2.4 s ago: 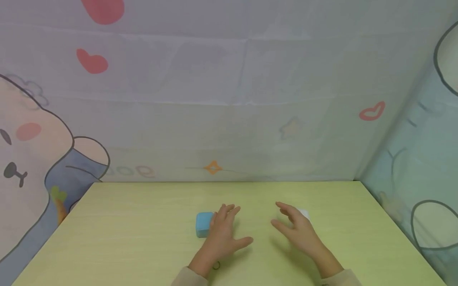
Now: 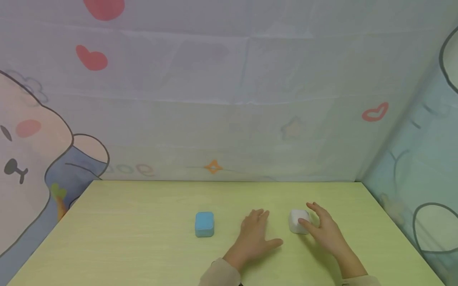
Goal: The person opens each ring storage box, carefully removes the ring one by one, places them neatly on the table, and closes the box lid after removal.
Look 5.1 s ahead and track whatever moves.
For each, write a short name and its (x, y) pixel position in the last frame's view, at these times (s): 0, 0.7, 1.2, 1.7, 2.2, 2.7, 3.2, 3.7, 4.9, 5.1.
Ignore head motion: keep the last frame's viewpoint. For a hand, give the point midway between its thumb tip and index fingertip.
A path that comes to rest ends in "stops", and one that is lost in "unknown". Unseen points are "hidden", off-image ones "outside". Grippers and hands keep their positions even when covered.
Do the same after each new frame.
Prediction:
white ring box: (299, 222) (300, 221) (299, 221) (299, 221) (294, 222) (291, 225) stops
right hand: (297, 206) (293, 211) (293, 213) (293, 213) (291, 213) (289, 216) (286, 218) stops

